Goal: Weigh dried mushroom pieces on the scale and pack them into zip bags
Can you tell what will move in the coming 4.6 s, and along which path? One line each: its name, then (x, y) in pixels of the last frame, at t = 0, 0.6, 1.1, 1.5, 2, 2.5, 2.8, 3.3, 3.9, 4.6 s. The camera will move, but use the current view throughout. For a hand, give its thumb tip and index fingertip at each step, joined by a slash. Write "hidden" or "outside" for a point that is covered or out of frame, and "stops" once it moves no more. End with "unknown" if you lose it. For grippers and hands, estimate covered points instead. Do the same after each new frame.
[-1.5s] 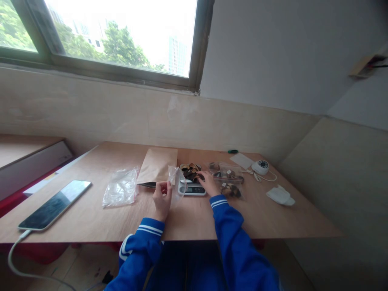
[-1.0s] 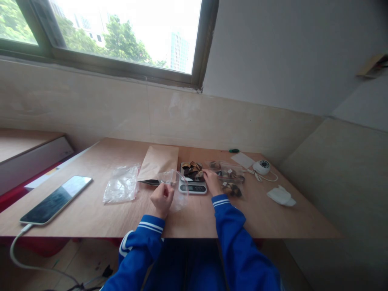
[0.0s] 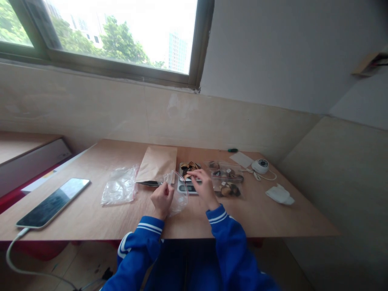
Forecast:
dried mushroom piece: hidden hidden hidden hidden hidden hidden (207, 185) (185, 186) hidden hidden
right hand: (193, 177)/(188, 173) (207, 181)/(201, 173) (206, 182)/(204, 176) (208, 185)/(205, 181) (202, 189)/(201, 187) (204, 190)/(201, 186) (211, 188)/(208, 188) (193, 188)/(188, 185) (191, 177)/(191, 170) (194, 170)/(193, 169)

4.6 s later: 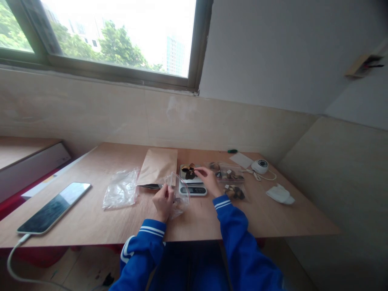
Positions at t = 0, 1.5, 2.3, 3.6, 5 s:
bunch of dried mushroom pieces: (189, 172) (190, 168) (177, 181) (171, 196) (182, 200)
left hand: (169, 188)/(169, 196) (169, 187)/(169, 196) (166, 187)/(167, 195) (159, 187)/(165, 184) (170, 187)/(169, 184)
right hand: (195, 171)/(194, 170) (191, 170)/(194, 166) (175, 185)/(175, 179) (194, 168)/(189, 166) (190, 196)/(192, 181)

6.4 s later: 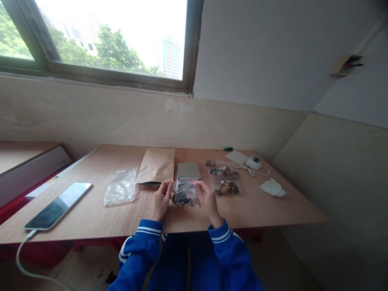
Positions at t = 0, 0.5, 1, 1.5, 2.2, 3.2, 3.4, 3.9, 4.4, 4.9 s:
bunch of dried mushroom pieces: (184, 198) (183, 197) (185, 199) (186, 199) (179, 196) (180, 197) (180, 197) (179, 198) stops
right hand: (197, 184)/(192, 183) (207, 187)/(201, 186) (209, 188)/(206, 187) (211, 188)/(207, 188) (178, 184)/(178, 186) (182, 183)/(182, 188) (179, 185)/(179, 188) (180, 187)/(181, 191) (185, 185)/(182, 190) (189, 188)/(187, 190)

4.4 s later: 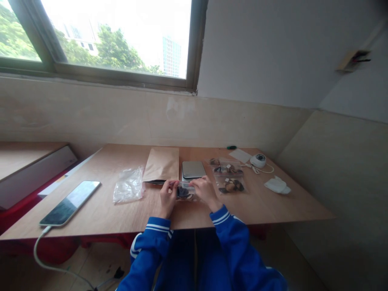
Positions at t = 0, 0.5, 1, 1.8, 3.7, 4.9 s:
clear zip bag: (188, 192) (188, 192) (211, 193) (224, 181) stops
brown kraft paper pouch: (162, 165) (162, 165) (162, 165) (162, 165) (169, 172) (166, 166)
bunch of dried mushroom pieces: (185, 193) (184, 194) (210, 197) (221, 183) stops
left hand: (177, 183)/(177, 184) (175, 182)/(176, 182) (175, 182)/(182, 192) (164, 183)/(166, 178) (163, 181)/(164, 178) (156, 166)/(157, 164)
right hand: (192, 183)/(189, 187) (196, 185)/(193, 188) (223, 180)/(219, 184) (227, 178)/(232, 173) (165, 182)/(163, 177) (195, 172)/(197, 165)

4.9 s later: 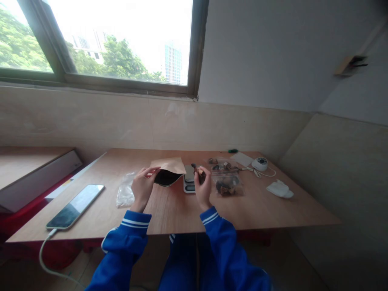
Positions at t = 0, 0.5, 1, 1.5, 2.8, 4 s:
handful of dried mushroom pieces: (199, 175) (190, 170) (194, 171) stops
left hand: (159, 170)/(159, 169) (159, 173)/(159, 172) (159, 174)/(160, 173) (161, 175)/(162, 174) (162, 186)/(164, 181) (156, 177)/(156, 174)
right hand: (196, 175)/(199, 168) (192, 171)/(191, 163) (195, 174)/(199, 166) (203, 173)/(202, 167) (160, 181)/(154, 176) (190, 177)/(186, 172)

